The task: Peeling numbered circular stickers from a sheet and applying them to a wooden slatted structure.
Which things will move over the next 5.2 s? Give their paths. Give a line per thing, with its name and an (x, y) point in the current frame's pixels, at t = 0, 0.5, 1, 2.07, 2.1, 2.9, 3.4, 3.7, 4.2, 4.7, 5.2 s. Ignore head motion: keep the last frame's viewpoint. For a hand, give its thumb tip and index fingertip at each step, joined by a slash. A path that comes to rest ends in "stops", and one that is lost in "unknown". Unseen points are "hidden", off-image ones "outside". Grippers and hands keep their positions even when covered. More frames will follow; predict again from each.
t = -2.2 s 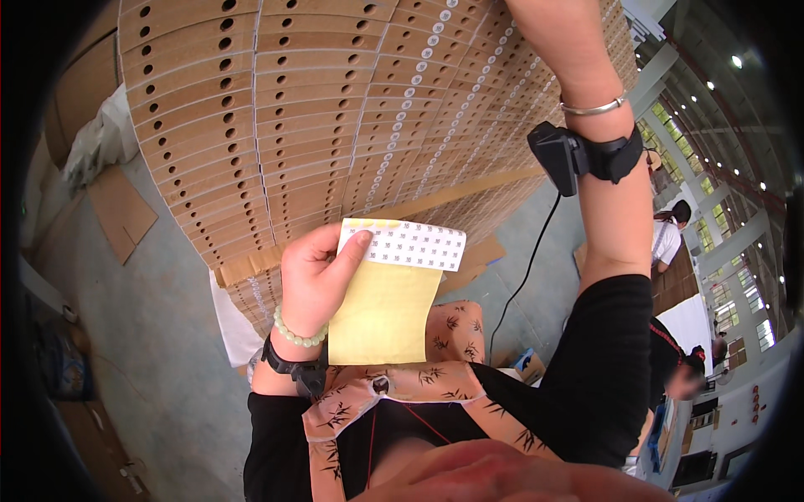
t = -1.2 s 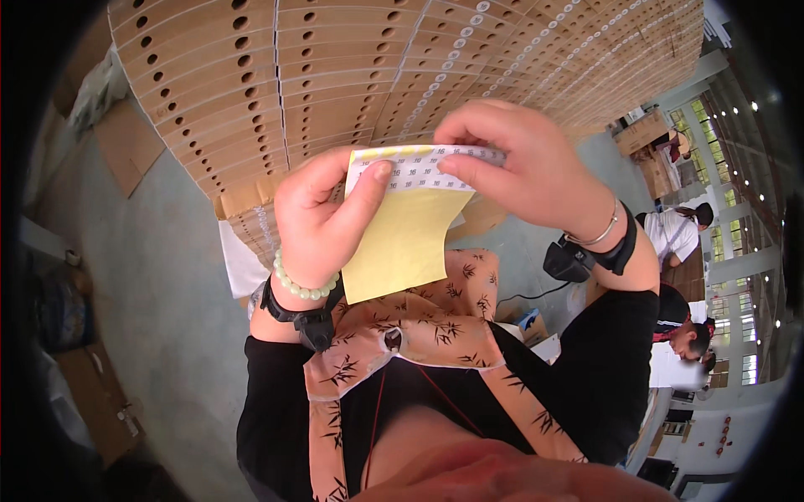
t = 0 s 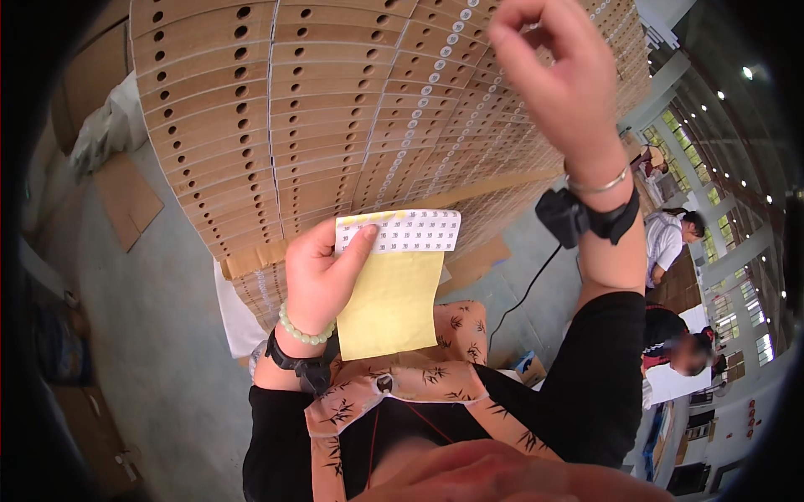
yellow sheet of numbered stickers: (392, 285) (394, 284) (394, 285) (384, 290) (387, 291) (377, 315) (377, 318) (388, 319) (400, 328) (425, 321) (425, 321)
left hand: (371, 232)/(373, 228) (374, 232)/(377, 230) (375, 235)/(377, 231) (356, 240)/(357, 237) (358, 244)/(358, 239) (312, 302)/(307, 306) (314, 299)/(311, 304) (337, 284)/(334, 287) (386, 300)/(388, 294) (418, 284)/(416, 275) (427, 289)/(429, 282)
right hand: (490, 37)/(497, 26) outside outside (449, 208)/(454, 171) (444, 237)/(447, 203) (395, 298)/(392, 293) (393, 302)/(391, 296) (406, 304)/(402, 299) (405, 311)/(402, 303) (438, 297)/(439, 287) (447, 297)/(449, 289)

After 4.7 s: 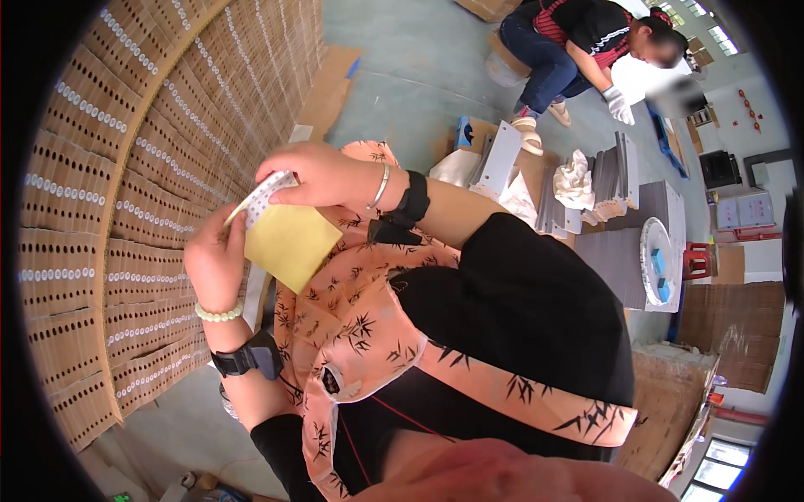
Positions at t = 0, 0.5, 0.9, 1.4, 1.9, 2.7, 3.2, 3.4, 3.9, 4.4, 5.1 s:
yellow sheet of numbered stickers: (286, 233) (271, 248) (252, 264) (254, 268) (202, 297) (191, 299) (176, 324) (156, 332) (173, 336) (174, 340) (193, 310)
left hand: (240, 215)/(232, 208) (238, 219)/(233, 211) (225, 230)/(220, 222) (209, 231)/(207, 226) (157, 288)/(152, 281) (144, 294)/(141, 287) (136, 317)/(129, 310) (133, 314)/(128, 309) (145, 321)/(136, 318) (142, 324)/(135, 317) (140, 307)/(140, 301)
right hand: (271, 200)/(264, 188) (268, 198)/(261, 188) (244, 208)/(239, 203) (226, 213)/(219, 213) unknown

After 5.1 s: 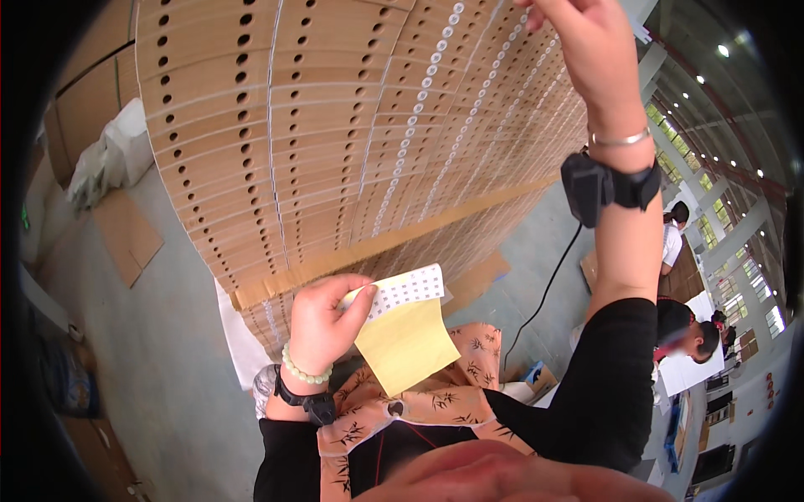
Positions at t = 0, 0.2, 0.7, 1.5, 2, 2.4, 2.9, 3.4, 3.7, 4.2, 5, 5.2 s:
right hand: outside outside outside (423, 271)/(422, 258) (426, 278)/(426, 274) (429, 279)/(424, 274) outside outside outside (490, 19)/(501, 23) (434, 266)/(437, 264) (439, 267)/(440, 266)

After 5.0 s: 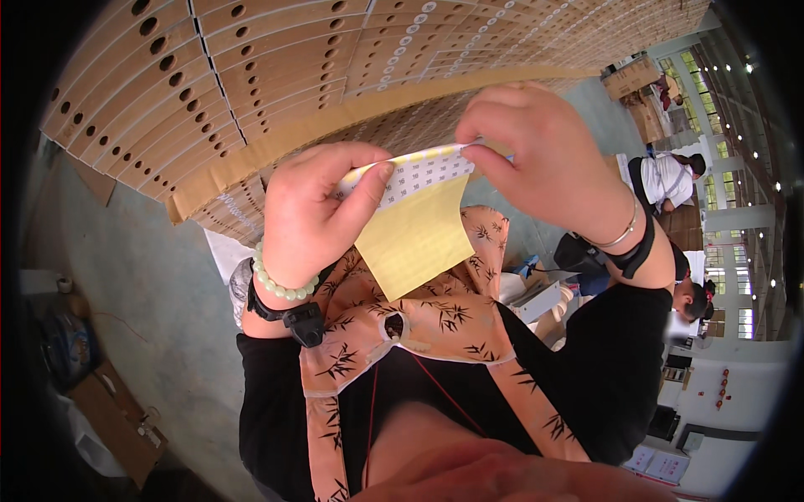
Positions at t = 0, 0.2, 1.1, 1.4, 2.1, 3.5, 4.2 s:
left hand: (383, 169)/(380, 163) (384, 169)/(382, 163) (393, 160)/(389, 158) (404, 161)/(399, 156) (407, 167)/(402, 162) (395, 163)/(393, 159) (400, 172)/(398, 165)

